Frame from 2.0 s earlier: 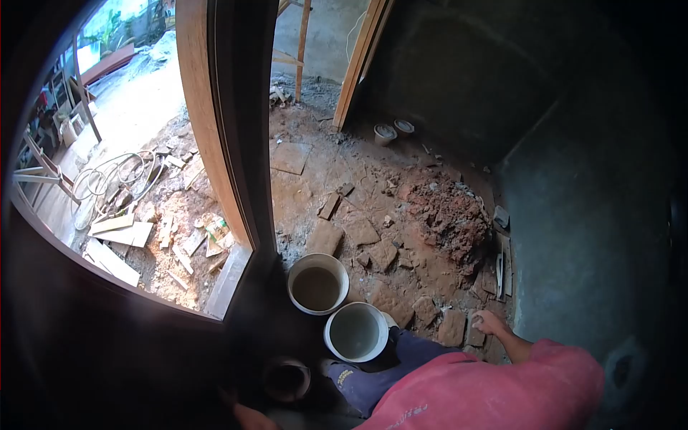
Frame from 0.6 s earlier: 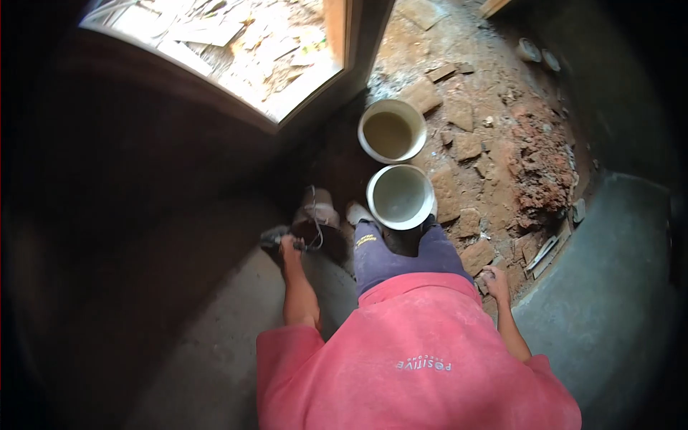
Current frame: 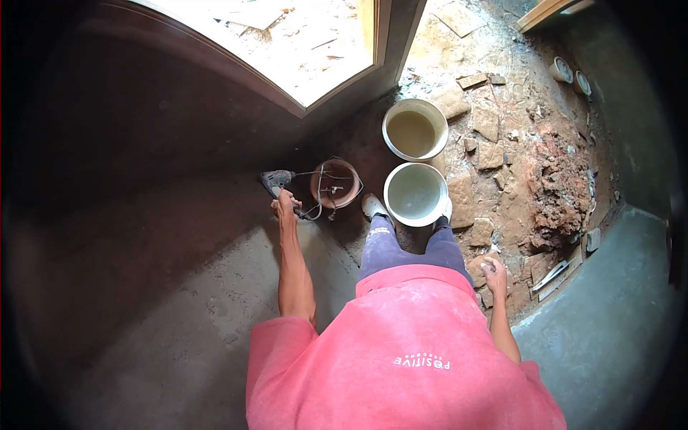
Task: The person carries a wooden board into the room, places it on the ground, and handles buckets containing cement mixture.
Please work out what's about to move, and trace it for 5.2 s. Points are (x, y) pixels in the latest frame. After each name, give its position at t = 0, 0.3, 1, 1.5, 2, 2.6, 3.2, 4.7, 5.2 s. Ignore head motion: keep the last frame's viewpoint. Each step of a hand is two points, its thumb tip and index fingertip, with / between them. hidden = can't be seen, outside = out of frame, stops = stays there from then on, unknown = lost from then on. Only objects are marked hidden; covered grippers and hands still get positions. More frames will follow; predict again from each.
electric drill with mixing paddle: (276, 182) (259, 186) (442, 225) (603, 173) (634, 215) (625, 245) (648, 253) (549, 75) (535, 66)
left hand: (287, 190)/(286, 196) (268, 209)/(269, 217) (471, 277)/(458, 275) (572, 228)/(579, 204) (493, 239)/(491, 233) (490, 198)/(478, 202) (440, 52)/(428, 64) (552, 67)/(553, 76) (532, 47)/(532, 52)
right hand: (483, 263)/(486, 256) (485, 265)/(487, 258) (535, 218)/(505, 175) (599, 180)/(579, 149) (635, 237)/(629, 198) (619, 246)/(613, 228) (627, 267)/(624, 257) (610, 145)/(607, 143) (579, 221)/(572, 224)

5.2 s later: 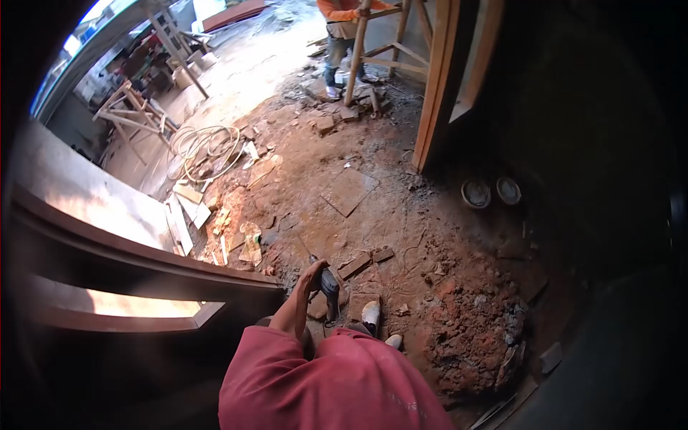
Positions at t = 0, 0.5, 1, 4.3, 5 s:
electric drill with mixing paddle: (328, 286) (315, 329) (335, 345) hidden (325, 296)
left hand: (327, 261)/(327, 268) (321, 317)/(314, 316) (341, 336)/(330, 338) unknown
right hand: (445, 405)/(439, 407) (459, 309)/(461, 307) (442, 273)/(443, 274) (443, 220)/(441, 218) (354, 170)/(355, 170)

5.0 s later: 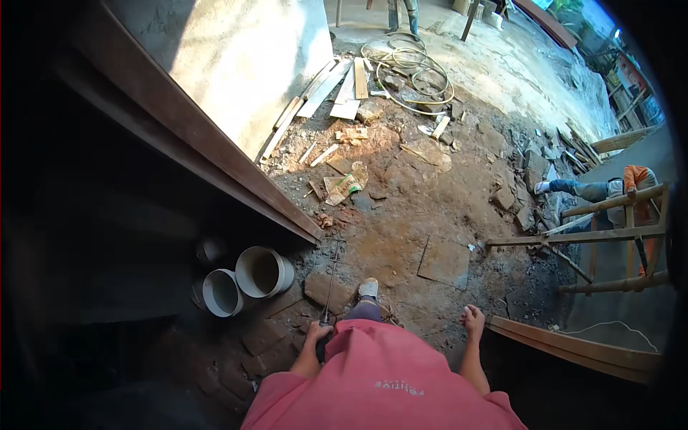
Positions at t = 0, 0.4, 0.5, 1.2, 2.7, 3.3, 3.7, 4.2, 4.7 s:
electric drill with mixing paddle: (324, 331) (324, 282) (326, 272) (344, 196) hidden (306, 113) (381, 101) (429, 171) (475, 263)
long wooden board: (360, 78) (360, 78) (360, 78) (360, 78) hidden (396, 84) (435, 189) (419, 291) (417, 383)
left hand: (331, 324)/(325, 324) (332, 282)/(327, 281) (334, 271)/(329, 270) (346, 184)/(341, 190) unknown
right hand: (466, 305)/(467, 303) (465, 311)/(465, 311) (465, 311)/(464, 312) (416, 69)/(416, 71) unknown

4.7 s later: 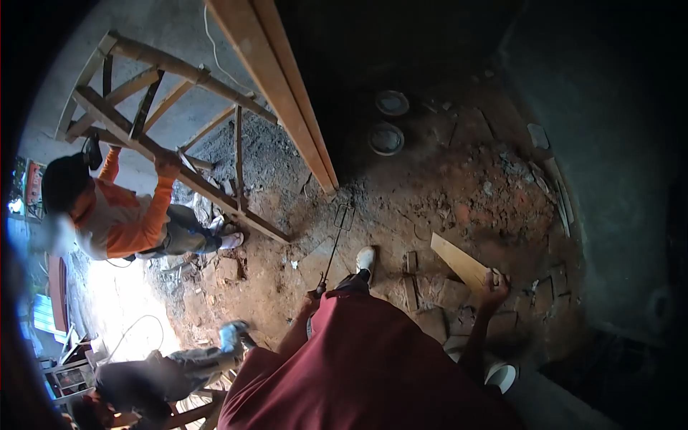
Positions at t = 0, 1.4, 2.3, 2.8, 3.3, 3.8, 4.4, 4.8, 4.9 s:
electric drill with mixing paddle: (319, 292) (450, 227) (494, 210) (470, 208) (454, 166) (417, 113) (390, 101) (389, 94) (392, 85)
long wooden board: (464, 266) (420, 153) (389, 174) (383, 165) stops
left hand: (323, 296)/(319, 295) (451, 219)/(450, 231) (492, 201)/(490, 210) (465, 197)/(463, 207) (448, 152)/(445, 163) (405, 104)/(397, 108) (379, 96)/(375, 103) (372, 91)/(382, 101) (378, 90)/(387, 97)
right hand: (492, 269)/(495, 269) (440, 120)/(439, 119) (419, 137)/(422, 135) (456, 111)/(456, 111) (487, 104)/(487, 106) (440, 94)/(420, 93) (397, 103)/(398, 104) (395, 96)/(393, 98) (398, 81)/(399, 85)

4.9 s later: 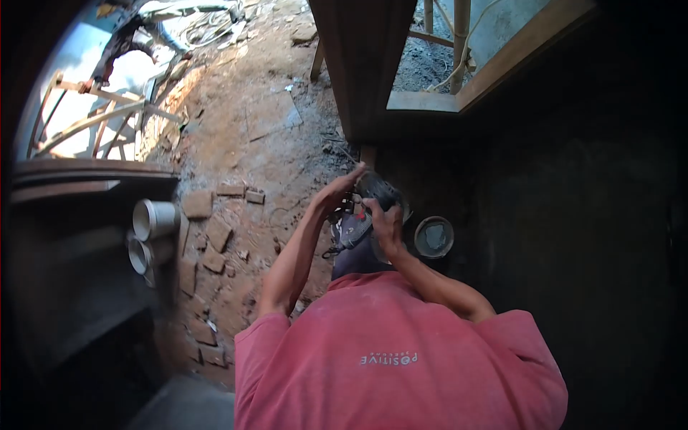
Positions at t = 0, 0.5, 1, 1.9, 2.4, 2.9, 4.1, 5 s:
electric drill with mixing paddle: (375, 193) (340, 285) (298, 306) (288, 282) (298, 296) (304, 302) (280, 267) (285, 254)
long wooden board: (368, 161) (368, 161) (368, 161) (368, 161) (368, 161) (368, 161) (369, 183) (387, 203)
small bucket full of cement mixture: (399, 209) (399, 209) (388, 206) (394, 217) (422, 274) (428, 281) stops
left hand: (365, 164)/(369, 185) (343, 263)/(343, 267) (298, 298)/(296, 294) (292, 282)/(290, 275) (302, 292)/(300, 287) (307, 298)/(304, 293) (285, 272)/(281, 267) (289, 254)/(286, 249)
right hand: (369, 198)/(369, 201) (392, 261)/(386, 254) (412, 210)/(418, 210) (393, 220)/(396, 228) (429, 281)/(426, 289) (434, 285)/(433, 291) (362, 209)/(371, 208) (380, 238)/(377, 238)

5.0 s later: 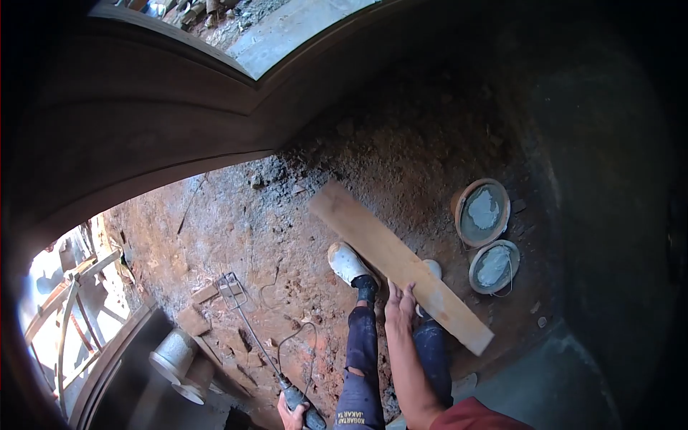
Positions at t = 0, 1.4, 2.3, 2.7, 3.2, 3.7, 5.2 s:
electric drill with mixing paddle: (300, 405) (300, 382) (304, 383) (302, 383) (299, 380) (303, 387) outside
long wooden board: (400, 266) (408, 191) (409, 183) (387, 183) stops
left hand: (305, 403)/(298, 395) (307, 389)/(299, 378) (314, 389)/(304, 376) (314, 388)/(304, 377) (313, 386)/(302, 375) (311, 389)/(300, 377) outside
right hand: (414, 280)/(408, 275) (409, 221)/(425, 198) (413, 212)/(423, 191) (402, 210)/(405, 189) (398, 210)/(405, 188) (394, 250)/(410, 230) (560, 375)/(568, 355)

